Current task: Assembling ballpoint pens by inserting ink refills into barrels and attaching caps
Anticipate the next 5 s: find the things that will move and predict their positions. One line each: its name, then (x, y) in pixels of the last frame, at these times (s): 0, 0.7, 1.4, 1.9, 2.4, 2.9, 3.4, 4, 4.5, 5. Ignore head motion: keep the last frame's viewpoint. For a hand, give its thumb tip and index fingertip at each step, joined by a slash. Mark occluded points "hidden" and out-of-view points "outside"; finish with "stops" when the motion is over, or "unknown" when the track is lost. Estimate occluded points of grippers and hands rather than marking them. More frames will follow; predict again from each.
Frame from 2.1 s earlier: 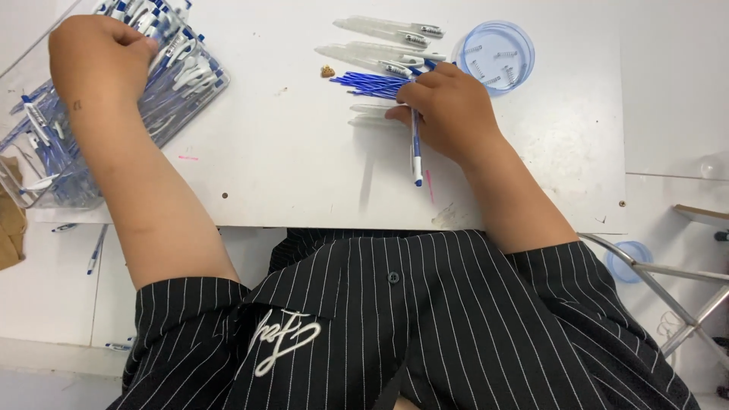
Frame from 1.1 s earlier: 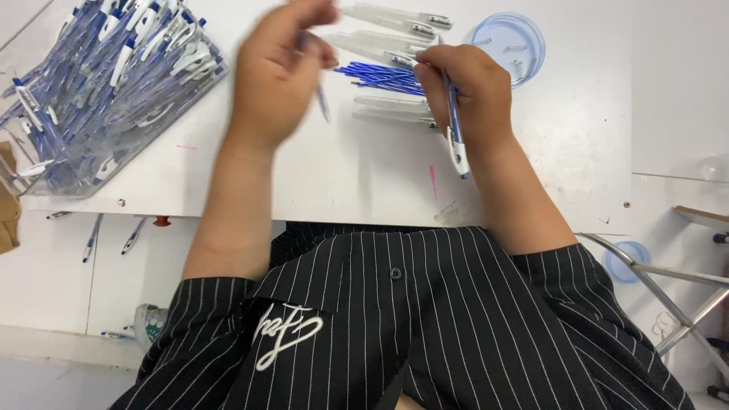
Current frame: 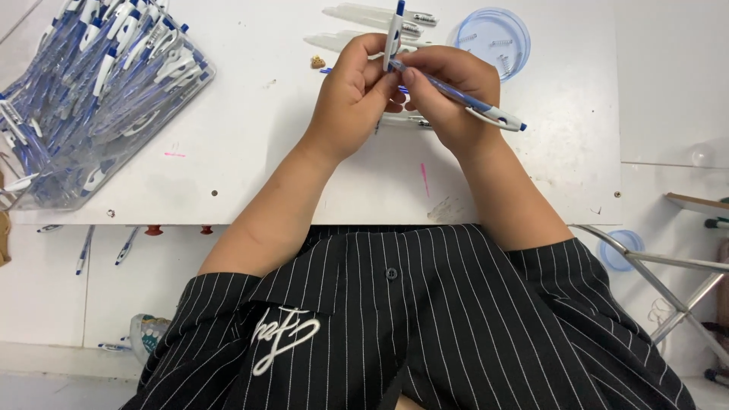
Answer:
blue and white ballpoint pen: (461, 99) (480, 77) (475, 91) (452, 118) (506, 69) (446, 91) (478, 82) (583, 49) (554, 37) (400, 173)
clear pen barrel with white clip: (390, 63) (385, 109) (377, 98) (383, 90) (395, 113) (370, 106) (436, 51) (524, 13) (528, 23) (368, 114)
dark blue pen plunger: (400, 9) (405, 18) (409, 25) (402, 22) (438, 52) hidden hidden hidden hidden hidden
thin blue ink refill: hidden hidden hidden hidden hidden hidden hidden (426, 61) (390, 85) (364, 97)
left hand: (399, 73)/(400, 48) (390, 112)/(423, 57) (385, 100)/(406, 40) (386, 103)/(399, 31) (400, 120)/(430, 53) (380, 58)/(396, 44) (378, 59)/(376, 66) (398, 76)/(397, 85) (364, 73)/(368, 76) (335, 47)/(333, 43)
right hand: (406, 74)/(400, 65) (427, 49)/(415, 54) (422, 60)/(403, 51) (409, 75)/(396, 65) (455, 25)/(449, 31) (413, 70)/(415, 47) (432, 50)/(425, 45) outside/(540, 6) (568, 0)/(573, 23) (361, 139)/(371, 122)

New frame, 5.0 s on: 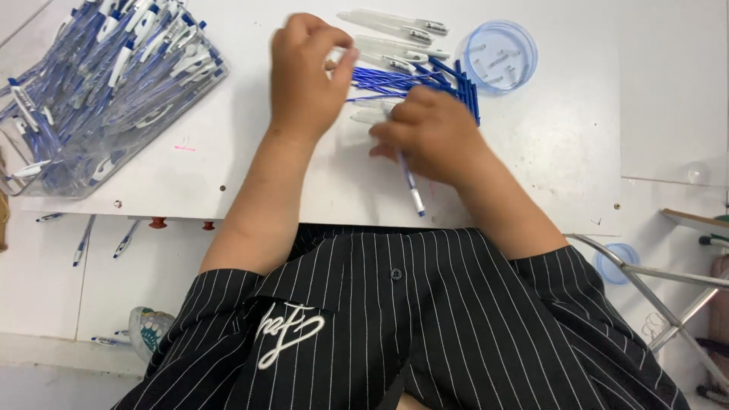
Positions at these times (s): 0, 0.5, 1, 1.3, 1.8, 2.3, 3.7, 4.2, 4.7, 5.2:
blue and white ballpoint pen: (408, 177) (404, 146) (416, 141) (441, 129) (476, 104) (480, 104) (528, 85) (487, 107) (513, 76) (544, 56)
clear pen barrel with white clip: (382, 116) (425, 129) stops
clear pen barrel with white clip: hidden (123, 63) (98, 36) (207, 48) (423, 72) (406, 83) (393, 120) (397, 115) (408, 131) (404, 126)
dark blue pen plunger: hidden hidden hidden hidden (458, 33) (429, 21) (444, 57) (423, 40) (452, 76) (473, 52)
left hand: (350, 52)/(348, 47) (132, 60)/(109, 56) (81, 59)/(87, 60) outside (424, 99)/(420, 66) (403, 79)/(424, 59) (404, 122)/(443, 76) (404, 111)/(417, 54) (412, 133)/(437, 79) (413, 130)/(443, 73)
right hand: (371, 142)/(381, 125) (384, 121)/(389, 117) (396, 101)/(403, 111) (403, 93)/(407, 92) (437, 69)/(423, 61) (425, 83)/(429, 72) (500, 35)/(463, 37) (430, 74)/(414, 78) (465, 38)/(455, 49) (487, 30)/(485, 42)

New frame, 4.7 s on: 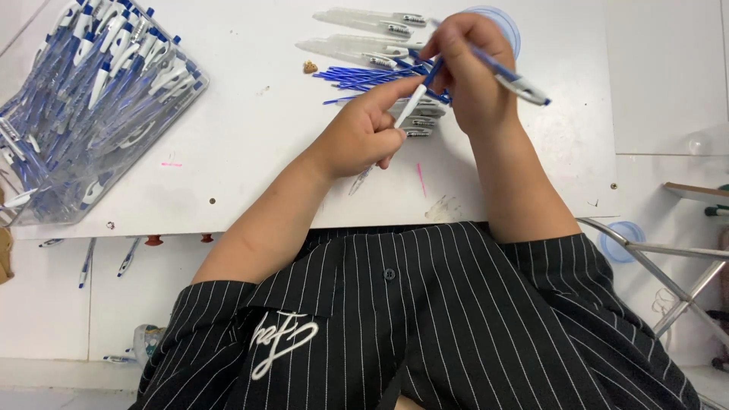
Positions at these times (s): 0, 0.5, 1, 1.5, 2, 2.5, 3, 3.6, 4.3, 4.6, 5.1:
blue and white ballpoint pen: (496, 66) (527, 42) (593, 27) (482, 62) (473, 88) (463, 72) (439, 113) (435, 110) (426, 121) stops
clear pen barrel with white clip: (393, 131) (387, 126) (386, 125) (383, 125) (361, 103) (350, 97) (353, 94) (355, 99) (358, 92) (361, 93) (354, 86)
dark blue pen plunger: (433, 71) (453, 43) (520, 10) hidden hidden hidden hidden hidden hidden hidden hidden
thin blue ink refill: hidden (428, 73) (445, 48) (437, 38) hidden hidden hidden hidden hidden hidden hidden
bunch of blue ink refills: (362, 77) (362, 77) (362, 77) (362, 77) (362, 77) (362, 77) (383, 86) stops
left hand: (397, 133)/(418, 74) (397, 130)/(423, 69) (391, 129)/(423, 71) (387, 124)/(413, 64) (373, 94)/(380, 36) (333, 57)/(334, 43) (358, 90)/(362, 93) (359, 97)/(370, 98) (362, 93)/(362, 98) (364, 91)/(352, 99) (357, 83)/(346, 92)
right hand: (442, 31)/(434, 42) (465, 19)/(465, 32) outside (436, 38)/(428, 32) (461, 27)/(461, 14) (434, 36)/(432, 18) (433, 92)/(419, 93) (432, 94)/(418, 101) (414, 99)/(407, 97) (435, 95)/(416, 95) (426, 93)/(414, 96)

